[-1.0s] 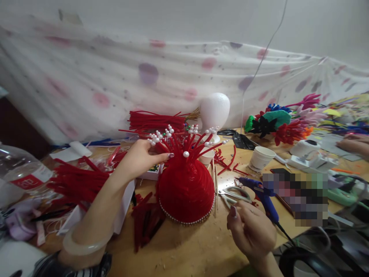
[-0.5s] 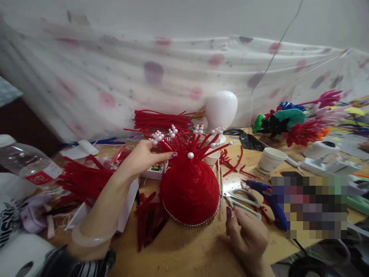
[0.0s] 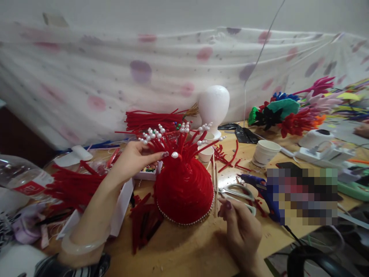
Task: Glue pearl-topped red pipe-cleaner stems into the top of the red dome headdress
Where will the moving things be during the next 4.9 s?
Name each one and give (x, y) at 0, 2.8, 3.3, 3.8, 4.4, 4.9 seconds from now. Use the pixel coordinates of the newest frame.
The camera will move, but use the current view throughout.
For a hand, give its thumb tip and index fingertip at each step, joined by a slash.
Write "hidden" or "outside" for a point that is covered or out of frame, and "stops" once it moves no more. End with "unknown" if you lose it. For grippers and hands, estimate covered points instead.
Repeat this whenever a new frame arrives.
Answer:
red dome headdress with pearl-topped stems: (183, 187) (173, 168) (175, 169) (170, 175) (171, 178) (172, 179)
left hand: (166, 155)/(161, 158) (165, 154)/(168, 151) (167, 155)/(170, 150) (163, 152)/(163, 151) stops

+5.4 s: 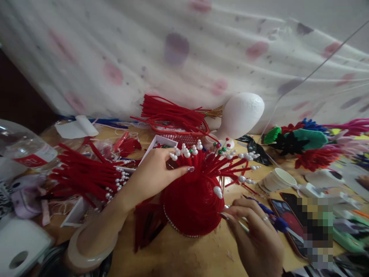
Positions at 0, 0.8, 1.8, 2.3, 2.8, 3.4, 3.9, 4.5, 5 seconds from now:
red dome headdress with pearl-topped stems: (194, 197) (202, 201) (202, 202) (196, 203) (191, 204) (193, 205) (191, 204) (194, 204) (195, 200)
long wooden stick: hidden (225, 204) (260, 219) hidden hidden outside (244, 209) (248, 207) (258, 259)
right hand: (226, 211)/(225, 216) (239, 227)/(238, 247) (267, 238)/(256, 259) unknown

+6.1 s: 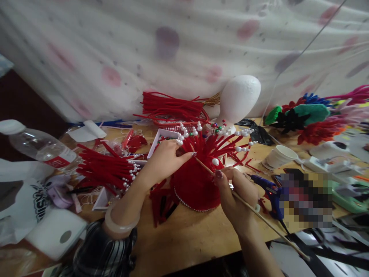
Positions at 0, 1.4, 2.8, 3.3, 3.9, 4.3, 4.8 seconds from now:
long wooden stick: (243, 202) (233, 206) (236, 206) (236, 208) (234, 209) (239, 217) (241, 215)
left hand: (191, 153)/(188, 157) (193, 153)/(190, 158) (192, 154)/(191, 159) (192, 154)/(190, 158) (194, 155)/(191, 158) (188, 158)/(187, 157) (186, 159)/(185, 159)
right hand: (217, 173)/(218, 185) (216, 178)/(212, 190) (215, 177)/(214, 192) (214, 177)/(213, 192) (214, 179)/(211, 192) (239, 207)/(229, 214) (238, 202)/(231, 211)

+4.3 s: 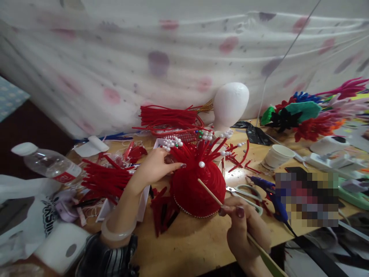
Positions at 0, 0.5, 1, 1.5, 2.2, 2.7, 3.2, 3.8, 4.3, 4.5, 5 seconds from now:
long wooden stick: (234, 218) (236, 216) (230, 212) (231, 214) (237, 213) (236, 219) (233, 212) (233, 200) (232, 196) stops
left hand: (183, 164)/(183, 163) (181, 165)/(181, 165) (188, 162)/(190, 162) (190, 162)/(190, 163) (187, 161)/(188, 165) (186, 160)/(188, 162) (186, 161)/(188, 162) (186, 161)/(190, 160) (185, 160)/(189, 161) (185, 160)/(187, 162) (186, 160)/(186, 165)
right hand: (232, 208)/(224, 216) (232, 203)/(226, 213) (217, 191)/(211, 199) (214, 191)/(214, 205) (230, 194)/(221, 205) (219, 202)/(221, 212) (212, 191)/(212, 202) (216, 183)/(215, 197) stops

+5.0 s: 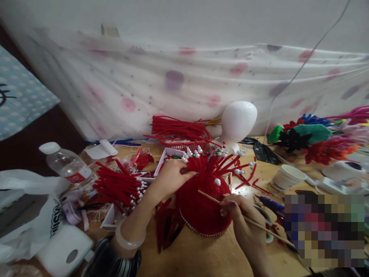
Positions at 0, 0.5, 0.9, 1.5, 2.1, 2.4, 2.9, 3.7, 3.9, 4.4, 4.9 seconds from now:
long wooden stick: (242, 216) (246, 215) (256, 222) (270, 222) (235, 206) (233, 206) (231, 207) (231, 206) (231, 206) (230, 206) (232, 208)
left hand: (195, 172)/(195, 177) (195, 172)/(196, 176) (187, 180)/(193, 176) (185, 189)/(190, 178) (200, 199)/(189, 181) (199, 197)/(192, 180) (197, 191)/(196, 180) (197, 186)/(198, 178) stops
right hand: (229, 199)/(224, 212) (240, 198)/(229, 207) (263, 213)/(245, 215) (266, 211)/(259, 201) (217, 197)/(219, 177) (215, 194)/(215, 177) stops

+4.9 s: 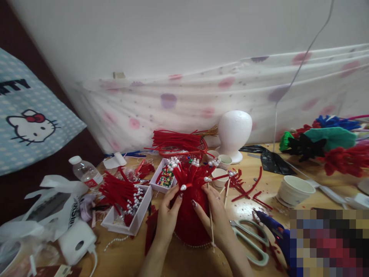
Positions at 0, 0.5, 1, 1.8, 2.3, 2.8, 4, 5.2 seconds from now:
left hand: (180, 195)/(180, 187) (181, 196)/(180, 186) (182, 195)/(179, 184) (182, 189)/(186, 185) (180, 186)/(183, 187) (170, 188)/(173, 191) (86, 220)/(83, 245) (143, 226)/(145, 226)

